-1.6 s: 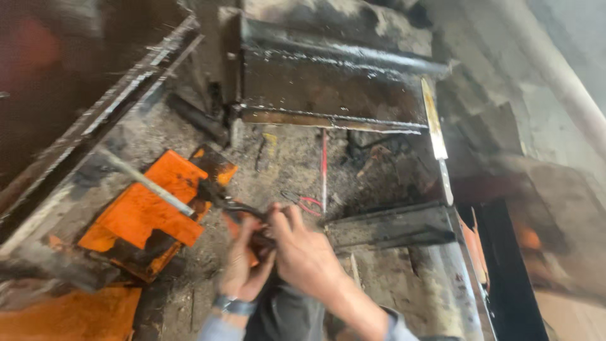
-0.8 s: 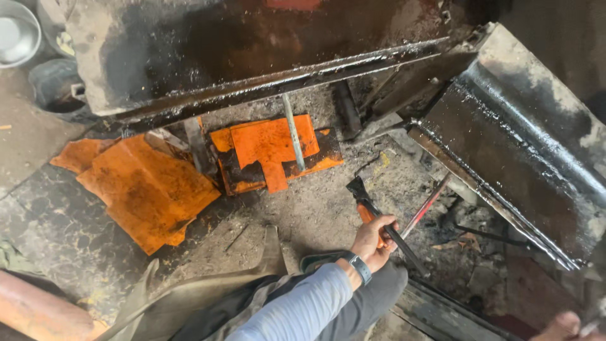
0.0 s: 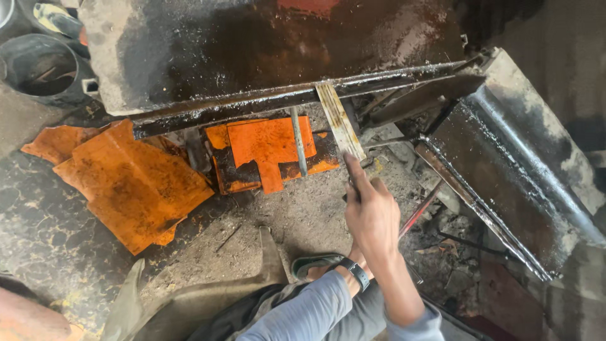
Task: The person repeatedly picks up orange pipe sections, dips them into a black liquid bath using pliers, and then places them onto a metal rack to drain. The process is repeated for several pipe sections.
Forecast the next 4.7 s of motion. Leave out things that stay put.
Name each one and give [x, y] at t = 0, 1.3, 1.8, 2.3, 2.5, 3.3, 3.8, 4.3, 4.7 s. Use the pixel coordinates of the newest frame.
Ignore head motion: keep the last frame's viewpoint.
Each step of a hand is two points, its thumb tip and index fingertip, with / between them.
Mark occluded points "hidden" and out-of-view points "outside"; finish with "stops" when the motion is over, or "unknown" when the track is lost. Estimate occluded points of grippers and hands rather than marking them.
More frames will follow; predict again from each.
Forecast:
long knife with dark handle: [344, 134] [338, 141] [377, 181] [562, 253] [583, 260] [458, 44] [484, 60] stops
black metal tongs: hidden [398, 256] [386, 244] [374, 231] [378, 232] [370, 231] [364, 226] [402, 219] [393, 228]
orange-handled pliers: hidden hidden hidden [360, 230] [365, 231] [352, 226] [348, 224] [366, 198] [339, 164]
left hand: [369, 219]/[383, 217] [380, 220]/[385, 227] [364, 223]/[382, 227] [377, 221]/[374, 225] [383, 223]/[379, 225] [370, 223]/[369, 226] [366, 218]/[366, 220] [380, 211]/[375, 205] [355, 183]/[344, 170]
right hand: [353, 189]/[352, 154] [335, 189]/[346, 194] [373, 226]/[381, 221] [503, 291]/[521, 289] [520, 290]/[536, 291] [452, 104]/[463, 92] [454, 148]/[486, 129] [389, 251]/[391, 243] [379, 258]/[382, 251]

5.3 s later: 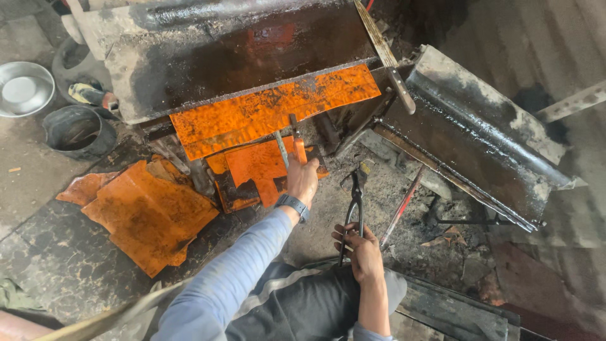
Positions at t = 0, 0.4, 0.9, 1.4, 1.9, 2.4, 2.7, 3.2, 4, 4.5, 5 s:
black metal tongs: [355, 208] [363, 212] [384, 225] [362, 210] [355, 208] [356, 211] [380, 223] [476, 327] outside outside outside
orange-handled pliers: [298, 145] [323, 221] [302, 215] [269, 188] [267, 179] [281, 210] [319, 217] [457, 320] outside outside outside
long flat orange sheet: [276, 109] [317, 184] [291, 201] [260, 164] [258, 156] [274, 161] [274, 161] [274, 161] [274, 161] [274, 161] hidden
left hand: [316, 159]/[298, 151] [341, 246]/[338, 243] [311, 227]/[313, 227] [275, 194]/[274, 187] [272, 184]/[272, 181] [289, 217]/[287, 219] [321, 232]/[320, 223] outside/[465, 334] outside outside outside
right hand: [349, 236]/[347, 228] [358, 233]/[358, 227] [370, 243]/[372, 236] [355, 231]/[355, 226] [350, 231]/[350, 224] [351, 234]/[351, 227] [368, 246]/[369, 240] outside outside outside outside

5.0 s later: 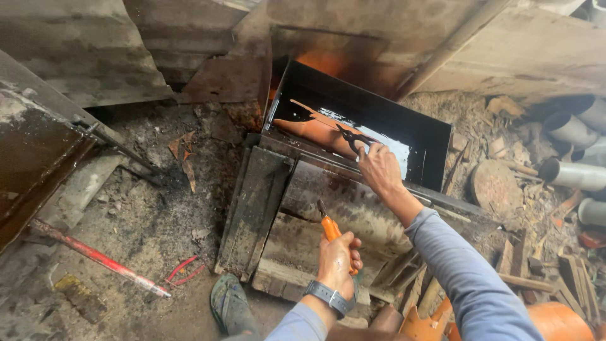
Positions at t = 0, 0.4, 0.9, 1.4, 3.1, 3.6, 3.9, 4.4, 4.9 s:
black metal tongs: [356, 141] [348, 128] [346, 118] hidden [284, 214] [284, 212] [283, 211] [283, 209] [289, 221]
orange-handled pliers: [329, 228] [329, 224] [325, 224] [332, 210] [273, 217] [271, 217] [269, 218] [267, 218] [271, 231]
broken orange pipe section: [320, 130] [316, 123] [317, 119] [331, 116] [323, 127] stops
long wooden stick: hidden hidden hidden hidden [425, 247] [430, 244] [479, 229] [482, 260] [478, 298]
left hand: [350, 234]/[346, 233] [348, 233]/[342, 230] [344, 231]/[339, 230] [353, 212]/[349, 217] [292, 255]/[291, 233] unknown
right hand: [370, 158]/[367, 145] [357, 135]/[361, 131] [353, 127]/[359, 128] [384, 153]/[379, 132] [409, 254]/[411, 255] [426, 253]/[434, 245] [476, 235]/[481, 236] [489, 295]/[493, 281] [462, 290]/[459, 266]

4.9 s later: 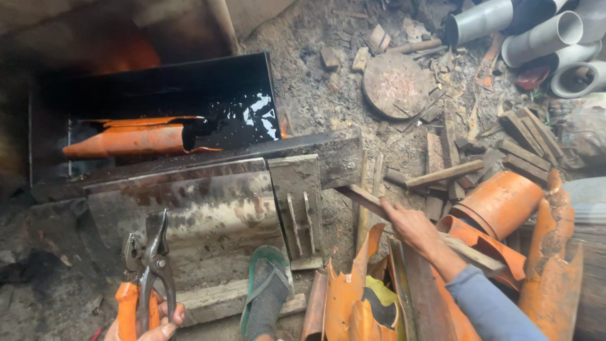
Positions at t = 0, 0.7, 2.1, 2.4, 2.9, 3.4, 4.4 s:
black metal tongs: [153, 267] [176, 276] [105, 319] [67, 306] [120, 142] hidden hidden
orange-handled pliers: [129, 294] [148, 304] [96, 339] [62, 338] [141, 251] [130, 233] [127, 232]
long wooden stick: [412, 225] [448, 224] [184, 294] stops
left hand: [173, 326]/[165, 288] [183, 337]/[178, 300] outside/[129, 322] outside/[97, 313] [156, 258]/[160, 248] [140, 243]/[148, 234] [131, 247]/[142, 230]
right hand: [400, 221]/[386, 198] [435, 222]/[423, 197] [227, 330]/[235, 297] outside/[139, 337] [169, 181]/[177, 174] [184, 129]/[179, 105] [201, 109]/[202, 96]

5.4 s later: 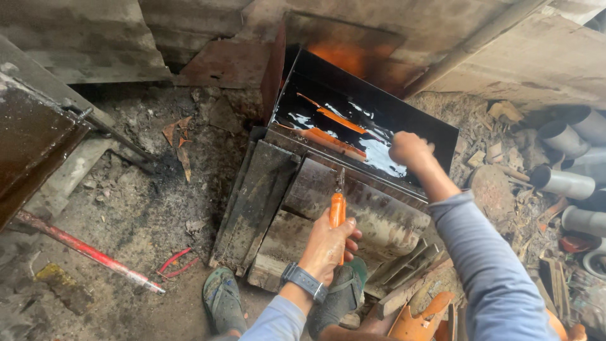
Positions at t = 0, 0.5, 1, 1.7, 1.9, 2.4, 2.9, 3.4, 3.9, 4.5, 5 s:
black metal tongs: [382, 138] [382, 145] [388, 154] [379, 133] [389, 122] [380, 171] [391, 134] [374, 142] [379, 161] [379, 146] [377, 133]
broken orange pipe section: [333, 131] [332, 128] [328, 130] [331, 125] [346, 94] [353, 131] [350, 127] [342, 136] [346, 128] [339, 123] [339, 129]
right hand: [394, 151]/[395, 153] [388, 147]/[384, 161] [386, 140]/[379, 155] [376, 129]/[375, 132] [392, 124]/[388, 131] [386, 177]/[381, 188] [395, 149]/[398, 154] [392, 157]/[394, 157] [400, 175]/[401, 176] [388, 161]/[389, 161] [392, 146]/[393, 147]

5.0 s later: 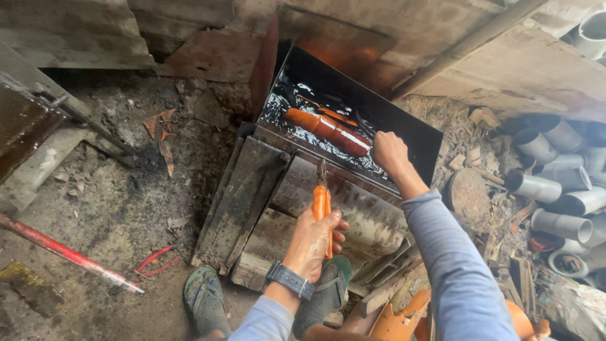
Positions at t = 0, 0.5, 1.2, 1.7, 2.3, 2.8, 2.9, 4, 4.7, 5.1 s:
black metal tongs: [365, 133] [359, 139] [349, 142] [363, 139] [358, 143] [366, 131] [362, 132] hidden [365, 143] [361, 145]
right hand: [380, 146]/[381, 147] [371, 152]/[373, 154] [365, 156]/[367, 157] [380, 156]/[380, 155] [370, 157]/[371, 160] [379, 145]/[380, 146] [373, 147]/[375, 148] [362, 152]/[362, 152] [376, 163]/[378, 162] [376, 159]/[377, 160]

